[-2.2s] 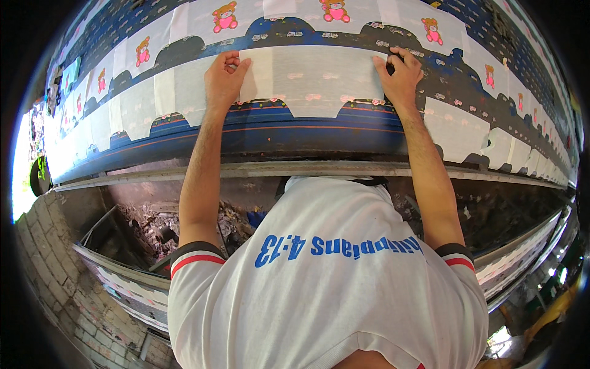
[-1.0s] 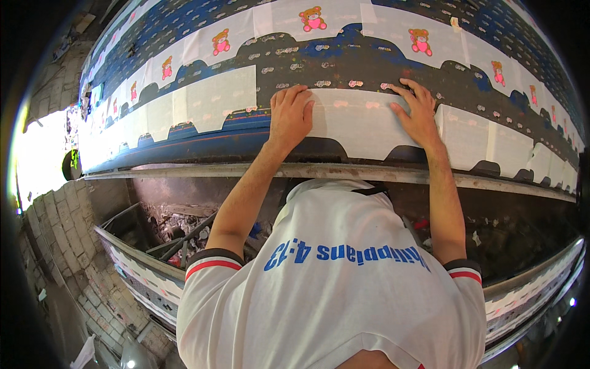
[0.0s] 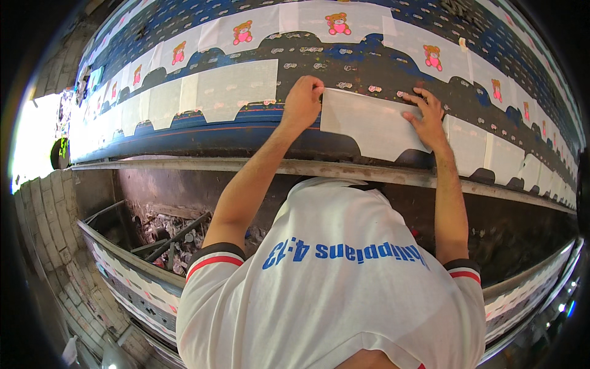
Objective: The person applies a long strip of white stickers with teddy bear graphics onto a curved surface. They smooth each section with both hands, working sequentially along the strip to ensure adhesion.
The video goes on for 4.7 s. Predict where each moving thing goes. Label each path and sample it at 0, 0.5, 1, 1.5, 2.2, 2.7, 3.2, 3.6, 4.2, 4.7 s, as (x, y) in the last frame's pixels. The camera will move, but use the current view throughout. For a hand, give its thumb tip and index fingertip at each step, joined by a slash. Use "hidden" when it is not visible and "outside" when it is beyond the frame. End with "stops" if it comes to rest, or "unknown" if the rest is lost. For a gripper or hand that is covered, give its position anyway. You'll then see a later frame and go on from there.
white fabric cutout: (373, 125) (316, 90) (314, 88) (314, 88) (308, 86) stops
white fabric cutout: (466, 148) (466, 148) (466, 148) (466, 148) (466, 148) (466, 150) (468, 161) (418, 111) (411, 101) (414, 101)
left hand: (320, 87)/(319, 84) (252, 65)/(254, 60) (255, 63)/(257, 58) (266, 76)/(256, 53) (401, 109)/(394, 79) (439, 126)/(435, 115) (452, 154)/(451, 141) (360, 76)/(354, 73) (353, 67)/(343, 63) (365, 76)/(360, 59)
right hand: (405, 114)/(407, 100) (384, 78)/(389, 76) (378, 74)/(386, 76) (376, 76)/(383, 76) (467, 119)/(468, 112) (471, 138)/(474, 124) (476, 140)/(476, 135) (455, 106)/(455, 103) (449, 96)/(454, 98) (447, 94)/(452, 96)

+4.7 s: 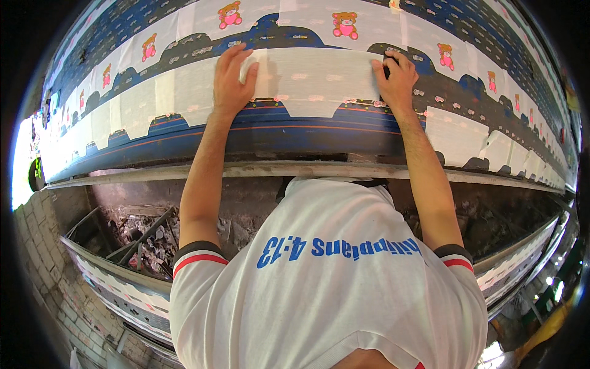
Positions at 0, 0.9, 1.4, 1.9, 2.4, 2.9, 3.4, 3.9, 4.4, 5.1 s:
white fabric cutout: (456, 137) (456, 137) (451, 136) (449, 148) (404, 94) (402, 92) (412, 93) (399, 91) stops
white fabric cutout: (498, 150) (498, 150) (498, 150) (498, 150) (498, 150) (498, 150) (498, 150) (498, 150) (505, 159) (473, 117)
left hand: (256, 65)/(248, 48) (420, 113)/(412, 87) (415, 106)/(413, 103) (424, 132)/(431, 125) (341, 54)/(337, 52) (344, 51)/(335, 48) (360, 55)/(350, 36) (464, 120)/(458, 96) (491, 162)/(496, 161) (434, 97)/(436, 84)
right hand: (372, 64)/(381, 66) (461, 123)/(465, 112) (460, 126)/(463, 113) (463, 127)/(463, 120) (447, 87)/(448, 87) (446, 84)/(449, 86) (451, 87)/(452, 87) (498, 127)/(497, 124) (498, 142)/(501, 131) (483, 107)/(484, 106)

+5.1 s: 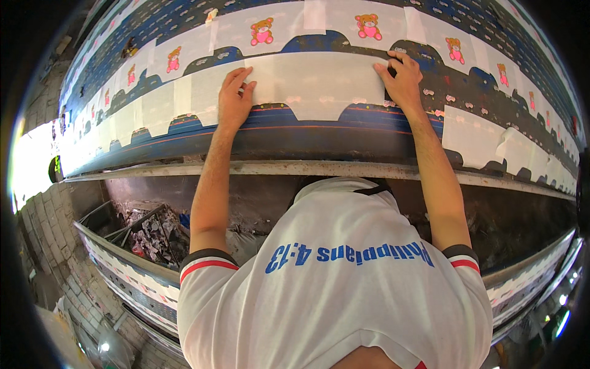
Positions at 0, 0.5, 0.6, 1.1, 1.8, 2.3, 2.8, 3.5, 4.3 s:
white fabric cutout: (472, 138) (472, 138) (472, 138) (472, 138) (474, 139) (447, 119) (413, 91) (413, 92) (416, 94)
left hand: (254, 82)/(252, 67) (255, 79)/(253, 65) (256, 79)/(254, 65) (298, 68)/(274, 48) (439, 110)/(437, 102) (391, 78)/(387, 70) (348, 56)/(338, 45) (351, 56)/(340, 47) (464, 101)/(451, 77)
right hand: (375, 67)/(385, 67) (373, 66)/(386, 68) (373, 66)/(385, 67) (395, 83)/(400, 78) (478, 130)/(479, 120) (470, 113)/(469, 109) (450, 86)/(455, 87) (451, 88)/(459, 92) (513, 125)/(512, 118)

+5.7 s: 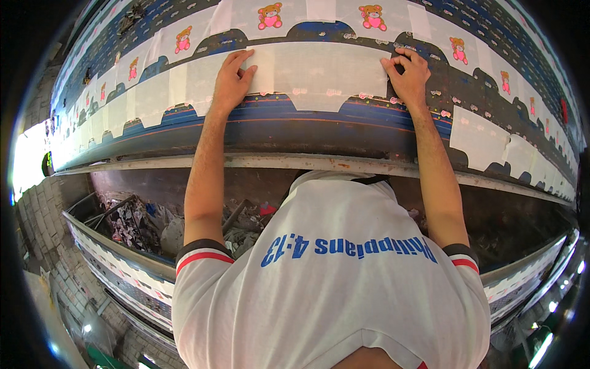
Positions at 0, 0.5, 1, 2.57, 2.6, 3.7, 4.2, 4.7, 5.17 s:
white fabric cutout: (479, 138) (479, 138) (479, 138) (423, 96) (421, 96) (421, 90) stops
white fabric cutout: (519, 157) (519, 157) (519, 157) (519, 157) (519, 157) (519, 157) (519, 157) (522, 159) (510, 147)
left hand: (254, 67)/(252, 51) (255, 65)/(254, 51) (287, 60)/(271, 35) (359, 57)/(353, 53) (357, 55)/(351, 50) (354, 48)/(341, 36) (476, 132)/(480, 109) (505, 138)/(502, 132) (489, 116)/(485, 109)
right hand: (382, 62)/(391, 63) (382, 62)/(390, 63) (417, 87)/(420, 81) (458, 87)/(458, 85) (457, 84)/(457, 83) (455, 80)/(457, 79) (514, 124)/(514, 120) (515, 142)/(518, 132) (512, 135)/(513, 130)

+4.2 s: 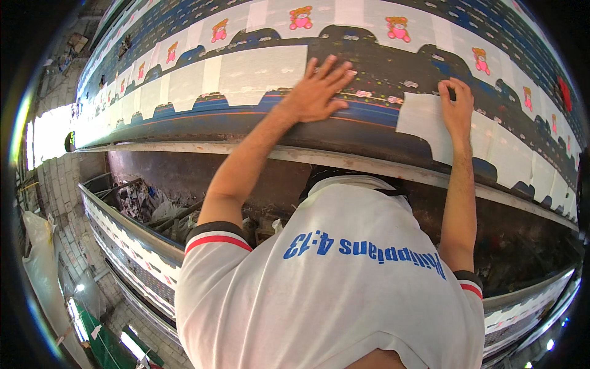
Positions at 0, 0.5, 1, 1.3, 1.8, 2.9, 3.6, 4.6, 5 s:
white fabric cutout: (433, 125) (449, 130) (407, 110) (352, 80) (346, 76) (338, 74) stops
white fabric cutout: (512, 157) (512, 157) (512, 157) (512, 157) (512, 157) (512, 157) (507, 157) (445, 101) (445, 98)
left hand: (346, 102)/(349, 72) (411, 103)/(405, 95) (351, 74)/(347, 68) (288, 57)/(282, 60) (289, 55)/(283, 57) (463, 114)/(460, 89) (489, 123)/(491, 111) (382, 58)/(371, 58) (383, 55)/(371, 52)
right hand: (438, 85)/(442, 81) (455, 116)/(457, 100) (446, 105)/(447, 99) (411, 74)/(417, 72) (407, 69)/(417, 71) (504, 127)/(506, 123) (508, 142)/(509, 135) (482, 97)/(485, 99) (481, 96)/(485, 99)

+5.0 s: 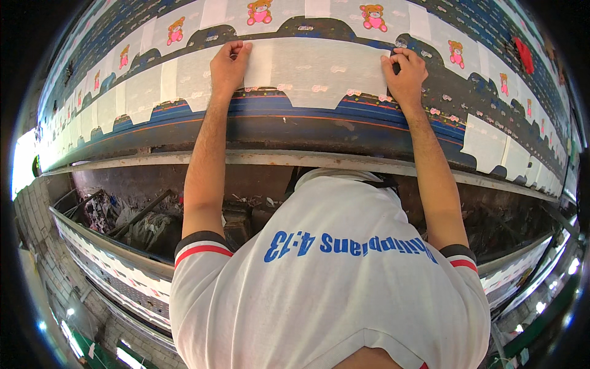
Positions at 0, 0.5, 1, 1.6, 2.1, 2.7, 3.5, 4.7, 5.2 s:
white fabric cutout: (485, 143) (485, 143) (485, 143) (470, 135) (427, 95) (427, 93) (456, 105) stops
white fabric cutout: (516, 160) (516, 160) (516, 160) (516, 160) (516, 160) (516, 160) (516, 160) (510, 160) (482, 122)
left hand: (249, 44)/(241, 43) (320, 61)/(292, 32) (460, 120)/(458, 104) (440, 97)/(435, 87) (362, 54)/(348, 52) (365, 53)/(351, 51) (447, 97)/(435, 66) (501, 141)/(502, 135) (451, 82)/(442, 77)
right hand: (382, 59)/(389, 62) (439, 84)/(442, 80) (486, 122)/(486, 118) (477, 123)/(478, 119) (456, 87)/(458, 87) (457, 86)/(462, 91) (508, 124)/(507, 121) (507, 144)/(509, 139) (500, 115)/(499, 112)

